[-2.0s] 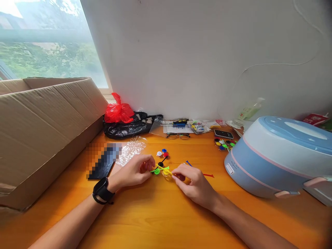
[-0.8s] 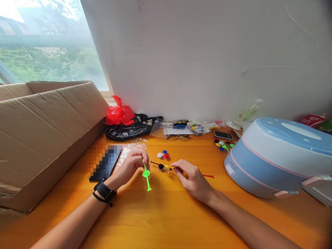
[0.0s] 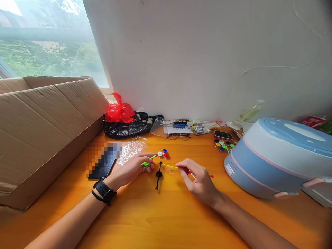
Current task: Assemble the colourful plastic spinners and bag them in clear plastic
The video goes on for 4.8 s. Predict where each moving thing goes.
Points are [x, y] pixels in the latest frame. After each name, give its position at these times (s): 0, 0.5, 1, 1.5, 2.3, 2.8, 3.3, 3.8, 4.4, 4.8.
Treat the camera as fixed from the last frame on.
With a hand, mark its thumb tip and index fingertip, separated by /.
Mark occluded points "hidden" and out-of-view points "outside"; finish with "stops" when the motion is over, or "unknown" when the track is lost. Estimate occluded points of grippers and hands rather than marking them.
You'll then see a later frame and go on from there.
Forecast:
green plastic spinner: [147, 163] [153, 168] [154, 166] [155, 165] [159, 168] [157, 166] [156, 166] [156, 167] [155, 175] [150, 172]
yellow plastic spinner: [171, 167] [173, 165] [171, 166] [176, 163] [177, 167] [172, 165] [166, 172] [164, 172] [162, 174] [156, 171]
black plastic spinner: [159, 174] [159, 174] [159, 174] [159, 174] [159, 174] [155, 175] [156, 174] [156, 174] [152, 178] hidden
red round spinner base: [167, 155] [167, 155] [167, 155] [167, 155] [167, 155] [167, 155] [167, 155] [167, 155] [166, 156] [171, 168]
left hand: [153, 161]/[158, 160] [161, 168]/[161, 168] [157, 167]/[161, 165] [154, 168]/[160, 168] [161, 178]/[158, 174] [150, 179]/[148, 178] [151, 179]/[147, 179] [161, 179]/[158, 167] [164, 186]/[168, 173] [159, 178]/[160, 174]
right hand: [182, 169]/[177, 169] [184, 168]/[178, 167] [181, 167]/[177, 167] [184, 160]/[183, 160] [184, 160]/[182, 159] [181, 160]/[181, 160] [174, 172]/[173, 172] [173, 177]/[166, 178] [177, 168]/[167, 157] [173, 171]/[164, 167]

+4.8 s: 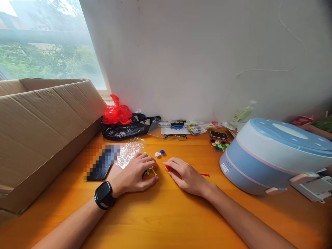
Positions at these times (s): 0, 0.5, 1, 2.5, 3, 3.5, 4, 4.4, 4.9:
green plastic spinner: [147, 172] [147, 167] [146, 161] stops
yellow plastic spinner: [154, 170] [153, 166] [153, 162] stops
red round spinner base: [168, 167] [169, 172] hidden [174, 186] [171, 178] [169, 176] [168, 176] [168, 174] [166, 172]
red spinner arrow: [202, 174] [202, 174] [202, 174] [202, 174] [195, 172] [192, 169] [176, 162] [171, 162] [161, 171]
blue spinner arrow: [188, 167] [190, 169] [193, 169] [191, 159] [190, 163] stops
left hand: [157, 178]/[157, 174] [165, 181]/[171, 165] [166, 177]/[167, 182] [181, 192]/[179, 186] [177, 184]/[177, 176] [175, 182]/[173, 173] [175, 181]/[173, 175] [174, 180]/[172, 171] [173, 181]/[172, 170]
right hand: [171, 171]/[161, 167] [193, 168]/[193, 170] [199, 175]/[201, 174] [193, 161]/[195, 164] [195, 169]/[198, 171] [194, 171]/[197, 174] [178, 166]/[180, 166] [177, 163]/[174, 163] [172, 173]/[170, 173]

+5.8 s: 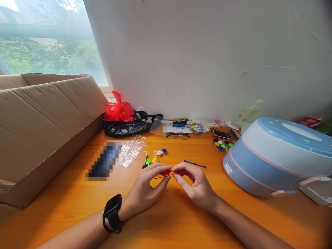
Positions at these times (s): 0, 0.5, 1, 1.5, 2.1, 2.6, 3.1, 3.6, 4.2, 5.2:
red round spinner base: [167, 172] [165, 175] [167, 174] [165, 169] [162, 163] [160, 160] [163, 160] [167, 175] [167, 176] [161, 170]
red spinner arrow: [165, 176] [163, 177] [165, 174] [165, 169] [162, 163] [160, 160] [164, 159] [170, 175] [169, 174] [164, 168]
left hand: [169, 176]/[173, 172] [166, 177]/[171, 176] [163, 172]/[167, 172] [163, 169]/[164, 166] [160, 162]/[160, 159] [157, 159]/[160, 154] [155, 155]/[163, 156] [170, 173]/[169, 173] [166, 176]/[169, 174] [159, 166]/[163, 153]
right hand: [175, 175]/[173, 176] [174, 177]/[173, 179] [175, 174]/[174, 176] [181, 170]/[177, 160] [195, 165]/[195, 193] [191, 161]/[190, 186] [188, 160]/[187, 183] [175, 169]/[178, 176] [173, 168]/[174, 164] [168, 189]/[161, 175]

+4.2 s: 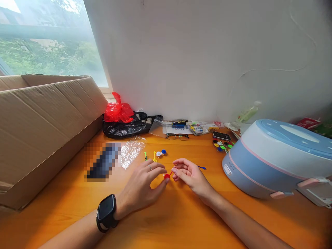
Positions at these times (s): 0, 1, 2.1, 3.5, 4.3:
green plastic spinner: [146, 157] hidden [149, 168] [149, 162] [149, 162]
red round spinner base: [167, 177] [160, 171] [153, 165] stops
red spinner arrow: [169, 175] [164, 169] [153, 165] [156, 163] [156, 163]
white round spinner base: [159, 154] [159, 154] hidden [176, 177] [171, 187]
white spinner arrow: [183, 168] [183, 168] hidden [189, 173] [187, 168]
left hand: [166, 178]/[168, 175] [158, 167]/[163, 154] [155, 165]/[160, 167] [171, 193]/[182, 181] [170, 189]/[173, 188]
right hand: [172, 170]/[174, 165] [168, 190]/[161, 176] [162, 161]/[154, 155] [187, 174]/[190, 175] [189, 172]/[190, 174]

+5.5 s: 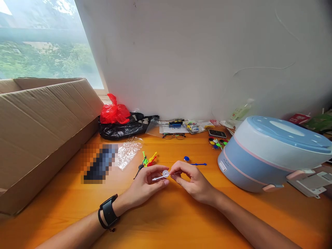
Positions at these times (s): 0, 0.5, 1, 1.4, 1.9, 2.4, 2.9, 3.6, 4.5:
left hand: [173, 181]/[174, 175] [169, 181]/[172, 180] [164, 180]/[168, 178] [164, 180]/[167, 180] [165, 180]/[168, 180] [167, 180]/[170, 179] [165, 182]/[169, 181] [160, 174]/[168, 173] [162, 168]/[162, 170]
right hand: [172, 175]/[171, 177] [171, 178]/[170, 180] [171, 179]/[171, 181] [172, 180]/[170, 182] [172, 180]/[171, 182] [171, 180]/[172, 182] [171, 180]/[173, 184] [173, 176]/[173, 178] [181, 183]/[182, 185]

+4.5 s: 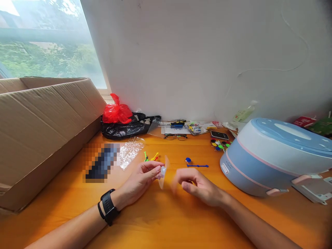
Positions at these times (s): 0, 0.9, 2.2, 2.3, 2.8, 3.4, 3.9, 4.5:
white round spinner base: [163, 171] [162, 170] [162, 169] [163, 169] [161, 167] [162, 164] [161, 162] [160, 172]
white spinner arrow: [163, 172] [162, 171] [162, 169] [163, 169] [161, 167] [162, 164] [160, 161] [161, 173]
left hand: [164, 168]/[164, 171] [165, 169]/[163, 174] [161, 170]/[162, 166] [161, 170]/[162, 167] [161, 167]/[161, 164] [162, 167]/[160, 164] [162, 166]/[160, 161] [166, 172]/[163, 170]
right hand: [183, 184]/[184, 186] [189, 172]/[190, 192] [186, 167]/[178, 167] [186, 166]/[175, 159] [199, 165]/[199, 192] [196, 154]/[192, 176] [195, 154]/[192, 176] [187, 158]/[188, 175]

